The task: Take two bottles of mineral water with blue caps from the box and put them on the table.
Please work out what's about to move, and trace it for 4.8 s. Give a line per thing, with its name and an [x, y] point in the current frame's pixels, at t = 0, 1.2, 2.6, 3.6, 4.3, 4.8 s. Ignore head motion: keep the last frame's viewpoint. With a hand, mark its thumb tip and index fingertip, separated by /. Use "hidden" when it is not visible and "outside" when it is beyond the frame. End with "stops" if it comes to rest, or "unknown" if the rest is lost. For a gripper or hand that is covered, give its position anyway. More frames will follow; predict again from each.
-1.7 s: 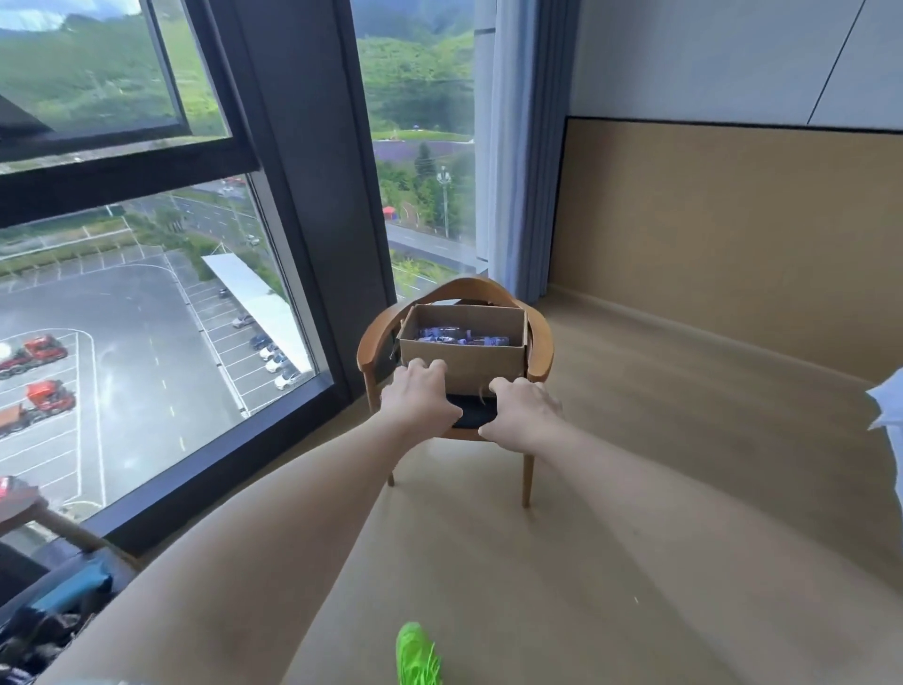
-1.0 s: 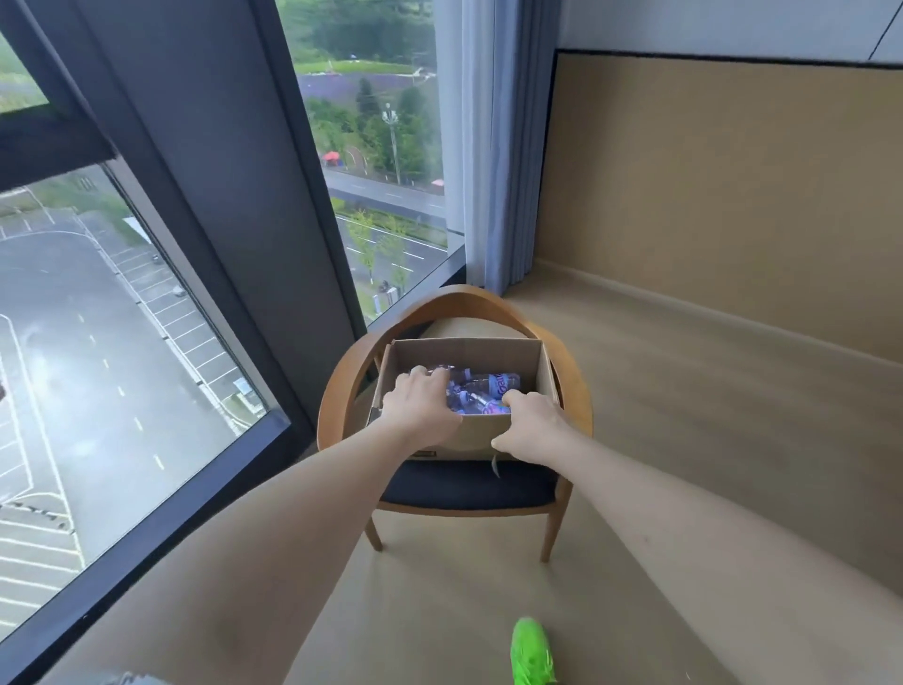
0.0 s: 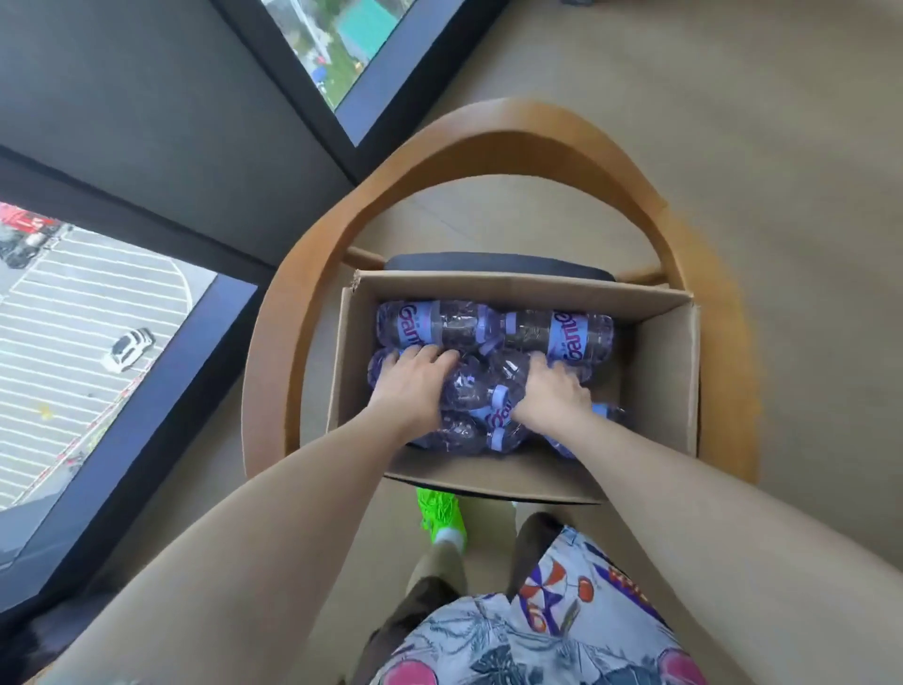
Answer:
blue-capped Ganten water bottle: [426, 379] [323, 336] hidden hidden hidden hidden
blue-capped Ganten water bottle: [536, 376] [476, 358] hidden hidden hidden hidden
left hand: [433, 413]/[449, 354] [325, 363]/[352, 304] unknown
right hand: [515, 410]/[536, 363] [423, 369]/[463, 311] unknown

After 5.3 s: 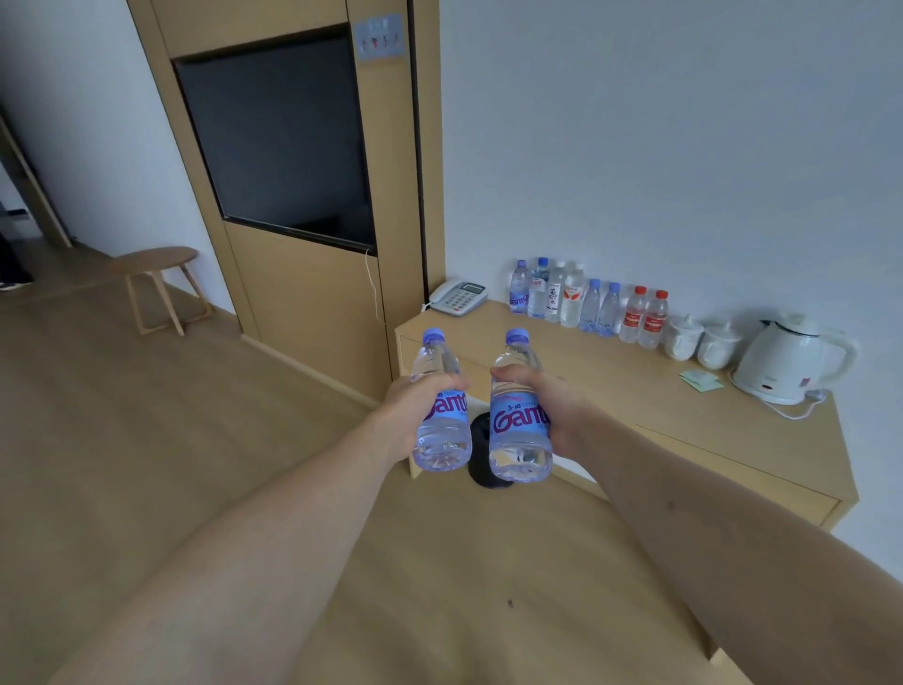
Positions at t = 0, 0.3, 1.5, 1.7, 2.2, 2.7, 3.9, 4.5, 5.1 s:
blue-capped Ganten water bottle: [440, 404] [426, 333] [461, 256] [471, 258] [492, 274] [500, 280] stops
blue-capped Ganten water bottle: [519, 410] [484, 328] [478, 259] [487, 265] [502, 285] [502, 285] [489, 281] [484, 274] hidden
left hand: [474, 387]/[457, 394] [451, 318]/[438, 326] [471, 236]/[468, 247] [480, 242]/[476, 248] [496, 273]/[495, 265] [501, 277]/[499, 270] [487, 274]/[490, 274] [490, 254]/[490, 252] [544, 257]/[556, 249]
right hand: [489, 378]/[500, 385] [461, 303]/[469, 315] [470, 249]/[478, 256] [480, 257]/[490, 262] [494, 278]/[509, 280] [493, 285]/[507, 280] [485, 282]/[495, 274] [490, 269]/[507, 259] [531, 274]/[564, 261]

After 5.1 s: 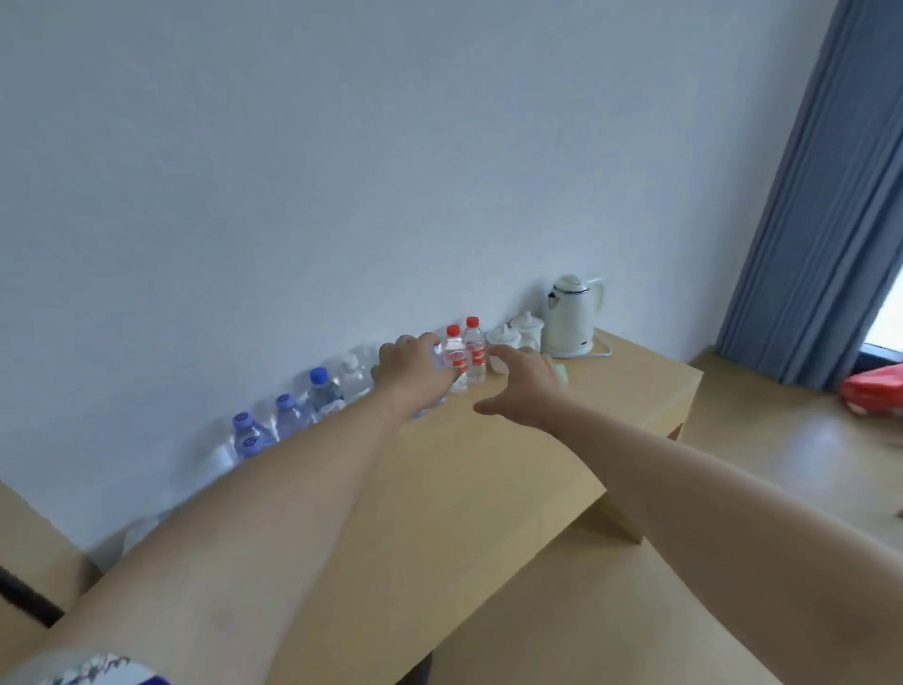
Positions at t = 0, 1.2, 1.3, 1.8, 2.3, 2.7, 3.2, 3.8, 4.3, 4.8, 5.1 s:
left hand: [459, 366]/[438, 343] outside outside outside outside outside unknown
right hand: [474, 406]/[488, 351] outside outside outside outside unknown

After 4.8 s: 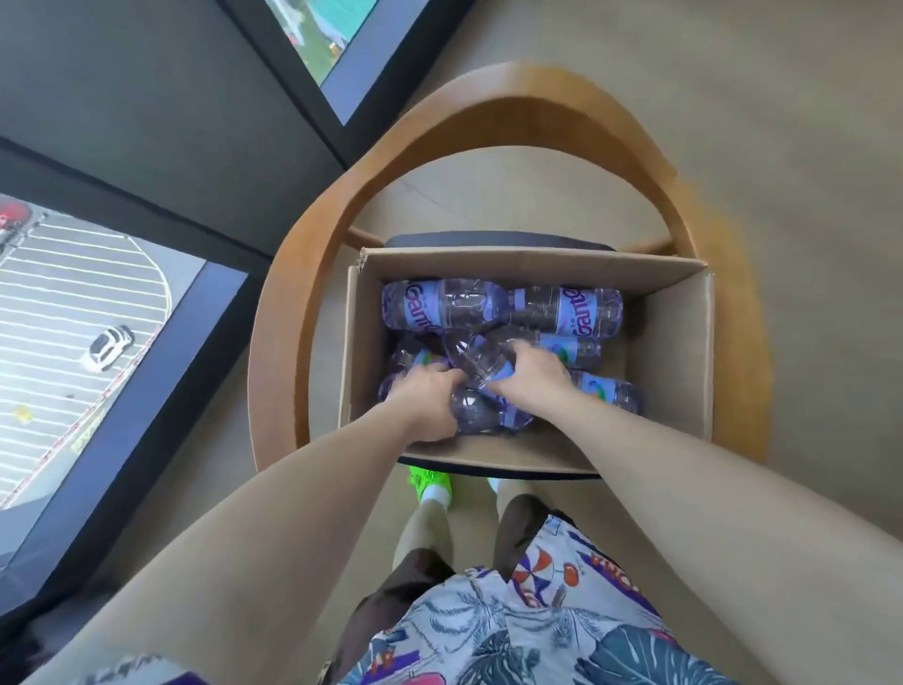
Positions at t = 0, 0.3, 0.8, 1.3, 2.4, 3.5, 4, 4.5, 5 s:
blue-capped Ganten water bottle: [449, 405] [453, 409] [457, 410] [447, 412] outside hidden hidden hidden hidden
blue-capped Ganten water bottle: [490, 374] [494, 379] [495, 375] [513, 391] outside hidden hidden hidden hidden
left hand: [450, 419]/[461, 379] [439, 427]/[454, 386] [442, 430]/[460, 383] [441, 433]/[462, 388] outside unknown
right hand: [486, 385]/[506, 353] [466, 379]/[495, 347] [470, 383]/[492, 343] [490, 380]/[502, 367] outside unknown

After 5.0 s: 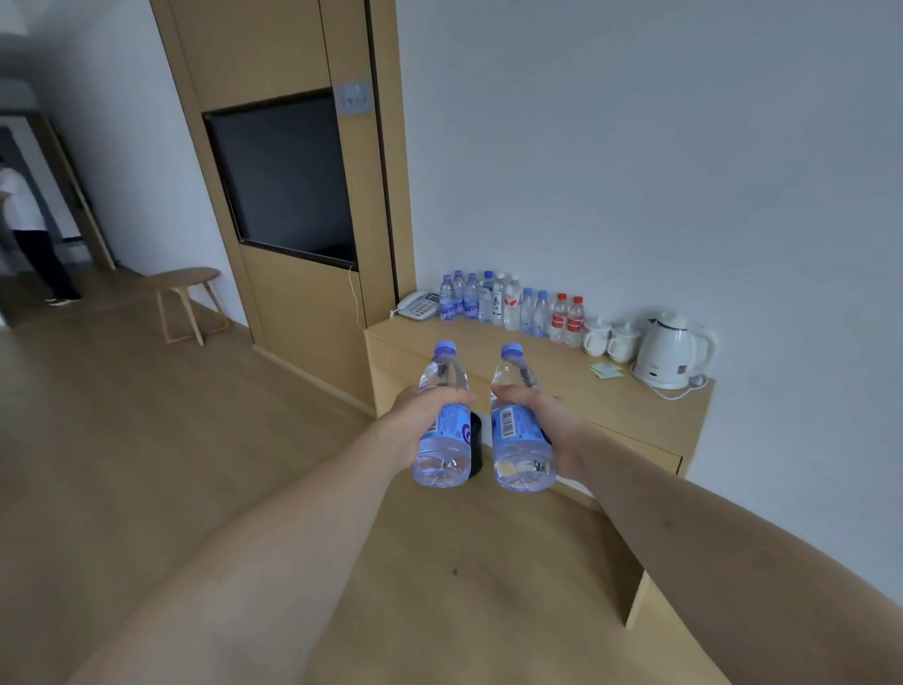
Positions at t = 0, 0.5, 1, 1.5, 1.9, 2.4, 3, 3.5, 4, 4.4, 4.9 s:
blue-capped Ganten water bottle: [443, 418] [412, 317] [398, 277] [382, 248] [398, 251] [435, 260] [433, 263] [439, 260] [442, 260] [439, 259] [419, 243]
blue-capped Ganten water bottle: [519, 421] [461, 318] [432, 284] [409, 257] [420, 256] [448, 268] [446, 268] [451, 268] [453, 264] [451, 264] [432, 251]
left hand: [480, 400]/[462, 400] [436, 313]/[424, 320] [419, 265]/[415, 285] [414, 258]/[414, 271] [428, 277]/[430, 275] [450, 294]/[454, 287] [449, 297]/[457, 291] [458, 288]/[464, 287] [458, 286]/[467, 287] [459, 287]/[467, 286] [469, 273]/[478, 266]
right hand: [490, 394]/[496, 412] [444, 307]/[449, 325] [426, 274]/[429, 295] [431, 257]/[431, 280] [443, 267]/[448, 277] [458, 291]/[472, 291] [462, 296]/[474, 296] [466, 294]/[479, 292] [466, 290]/[480, 289] [465, 291]/[482, 290] [471, 277]/[491, 274]

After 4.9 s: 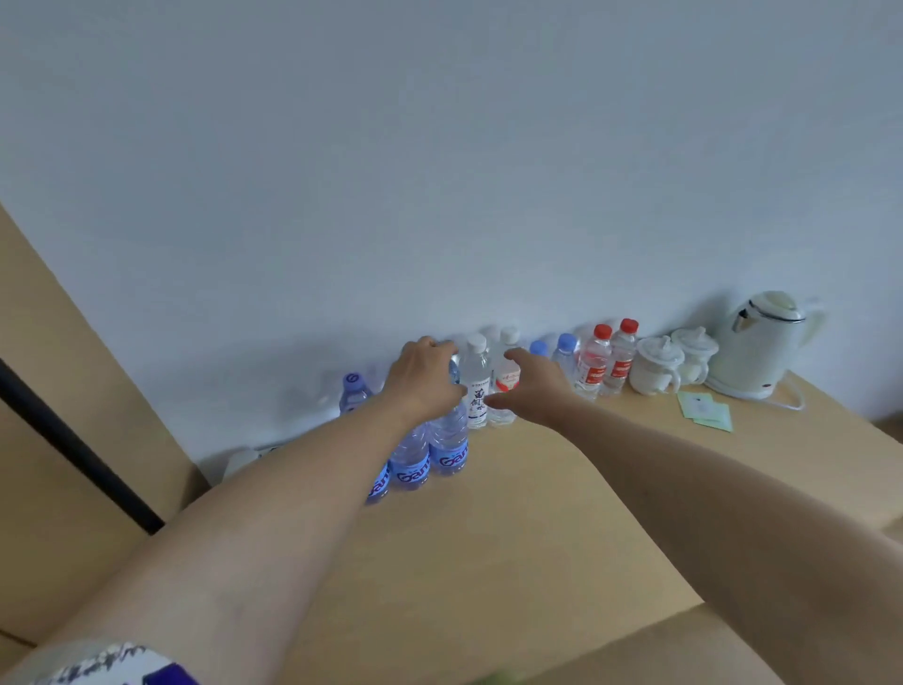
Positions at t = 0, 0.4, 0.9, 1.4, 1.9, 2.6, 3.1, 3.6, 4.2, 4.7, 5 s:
left hand: [464, 387]/[453, 354] [660, 424]/[647, 376] outside unknown
right hand: [486, 399]/[506, 361] [665, 450]/[706, 394] outside unknown

